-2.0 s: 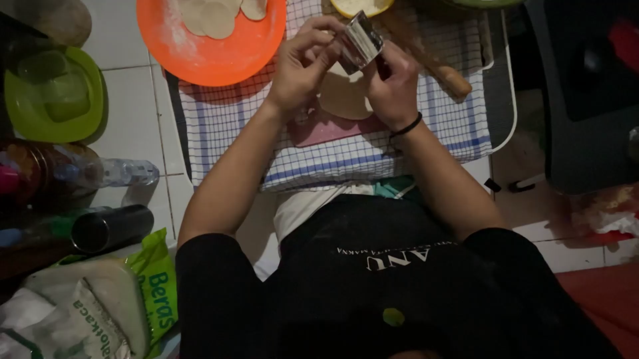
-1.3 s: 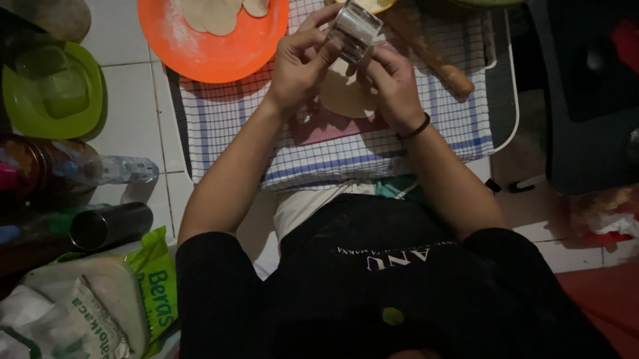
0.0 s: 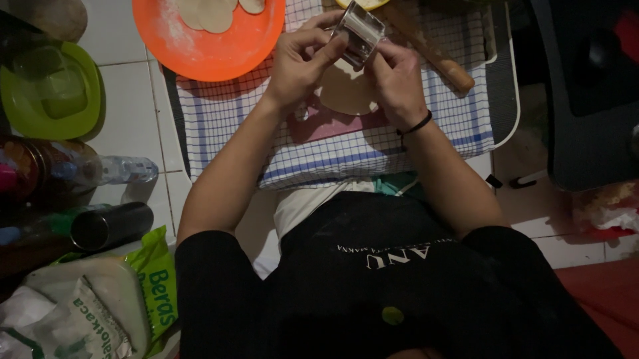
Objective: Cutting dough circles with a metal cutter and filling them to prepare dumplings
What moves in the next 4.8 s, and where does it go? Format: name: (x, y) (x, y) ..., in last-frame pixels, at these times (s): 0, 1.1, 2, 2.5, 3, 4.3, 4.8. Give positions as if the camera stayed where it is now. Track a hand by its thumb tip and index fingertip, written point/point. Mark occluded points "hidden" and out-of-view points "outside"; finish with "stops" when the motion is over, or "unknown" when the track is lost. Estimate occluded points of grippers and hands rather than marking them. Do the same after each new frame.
round metal dough cutter: (357, 35) (351, 51) (362, 38) (355, 37) (356, 38) (345, 31) (356, 29)
left hand: (343, 41)/(347, 51) (352, 35)/(357, 61) (344, 48)/(351, 55) (333, 41)/(348, 43) (339, 42)/(350, 49) (330, 27)/(343, 42) (337, 38)/(345, 47)
right hand: (363, 45)/(358, 66) (375, 51)/(366, 52) (366, 46)/(365, 57) (366, 51)/(357, 72) (366, 52)/(359, 77) (387, 37)/(388, 42) (379, 35)/(371, 41)

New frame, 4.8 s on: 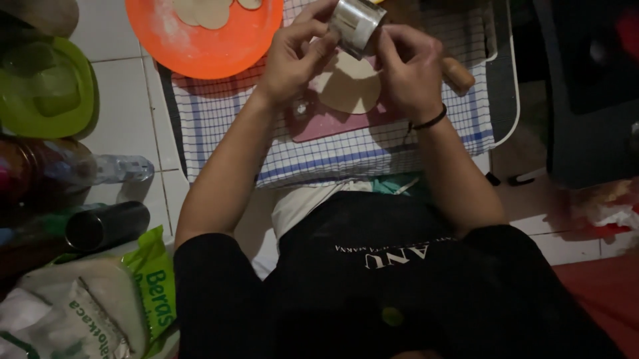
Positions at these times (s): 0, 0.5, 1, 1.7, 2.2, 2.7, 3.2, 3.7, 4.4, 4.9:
round metal dough cutter: (355, 26) (353, 35) (354, 37) (355, 35) (359, 33) (364, 39) (361, 35) (355, 29) (348, 41) (353, 41)
left hand: (337, 36)/(345, 45) (338, 42)/(348, 44) (339, 37)/(351, 40) (336, 40)/(350, 45) (341, 43)/(346, 49) (344, 48)/(351, 54) (343, 41)/(353, 52) (333, 38)/(348, 42) (333, 37)/(346, 49) (338, 39)/(349, 53)
right hand: (379, 32)/(371, 38) (371, 40)/(364, 49) (358, 49)/(352, 65) (408, 20)/(369, 46) (370, 44)/(362, 71) (362, 53)/(348, 68) (375, 42)/(372, 69) (394, 28)/(372, 26) (355, 54)/(349, 69) (365, 58)/(360, 81)

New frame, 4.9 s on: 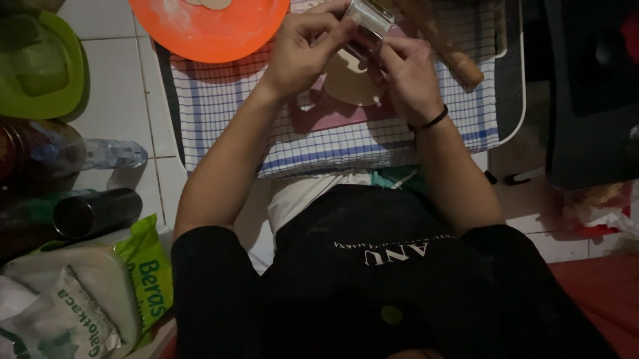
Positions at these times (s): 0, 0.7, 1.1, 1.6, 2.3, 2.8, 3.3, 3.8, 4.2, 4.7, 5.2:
round metal dough cutter: (364, 29) (361, 31) (358, 18) (363, 28) (362, 28) (361, 32) (363, 23) (368, 27) (367, 29) (355, 14) (369, 42)
left hand: (351, 25)/(360, 41) (356, 24)/(366, 42) (344, 16)/(356, 32) (351, 30)/(360, 35) (353, 29)/(362, 39) (354, 27)/(364, 44) (351, 31)/(364, 37) (354, 31)/(366, 40) (353, 32)/(361, 39) (330, 9)/(343, 15) (362, 43)/(364, 53)
right hand: (375, 48)/(368, 72) (387, 31)/(381, 37) (390, 21)/(373, 24) (378, 37)/(372, 62) (376, 38)/(373, 67) (384, 31)/(380, 43) (367, 49)/(356, 63) (378, 37)/(374, 68) (384, 31)/(386, 54) (388, 37)/(385, 35) (389, 39)/(390, 35)

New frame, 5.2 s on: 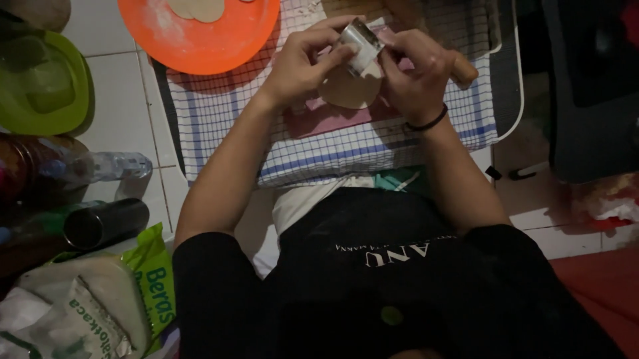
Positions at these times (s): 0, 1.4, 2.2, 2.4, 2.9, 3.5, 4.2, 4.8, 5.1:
round metal dough cutter: (359, 47) (365, 34) (363, 30) (363, 29) (364, 27) (365, 33) (363, 28) (368, 36) (365, 26)
left hand: (352, 48)/(355, 57) (361, 54)/(367, 51) (362, 48)/(367, 48) (363, 48)/(368, 47) (368, 51)/(360, 60) (375, 62)/(372, 52) (369, 54)/(368, 50) (362, 56)/(372, 16) (365, 50)/(353, 62)
right hand: (380, 42)/(380, 39) (380, 53)/(373, 50) (384, 43)/(374, 49) (385, 41)/(376, 49) (390, 35)/(381, 42) (394, 31)/(380, 38) (387, 34)/(374, 38) (395, 35)/(378, 28) (387, 33)/(378, 46)

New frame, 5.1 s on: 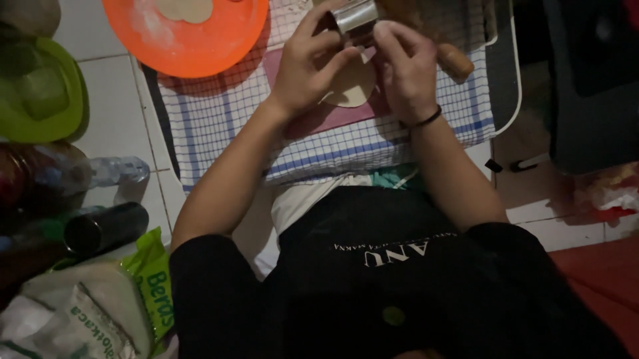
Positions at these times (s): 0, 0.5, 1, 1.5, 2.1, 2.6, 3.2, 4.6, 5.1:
left hand: (356, 47)/(345, 59) (367, 58)/(346, 60) (356, 49)/(349, 59) (356, 52)/(351, 57) (356, 43)/(355, 49) (365, 58)/(358, 51) (361, 52)/(350, 58) (359, 55)/(349, 56) (358, 57)/(355, 46)
right hand: (378, 28)/(370, 41) (388, 23)/(374, 35) (381, 26)/(372, 45) (381, 24)/(370, 38) (377, 27)/(365, 39) (382, 26)/(371, 40) (385, 28)/(375, 41) (383, 28)/(369, 35) (384, 26)/(366, 29)

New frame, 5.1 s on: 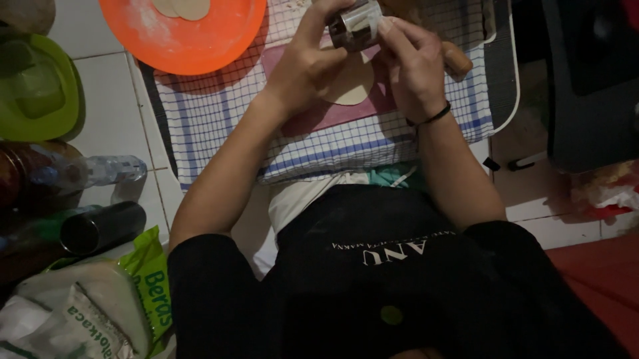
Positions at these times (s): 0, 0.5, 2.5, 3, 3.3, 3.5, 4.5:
round metal dough cutter: (356, 26) (339, 10) hidden hidden (315, 20) (315, 22) (342, 63)
left hand: (357, 56)/(354, 44) (339, 39)/(336, 32) unknown
right hand: (383, 24)/(365, 27) (401, 7)/(400, 4) (328, 103)/(343, 45) (328, 121)/(341, 60) (333, 131)/(337, 71) (363, 95)/(364, 47) (359, 78)/(362, 47)

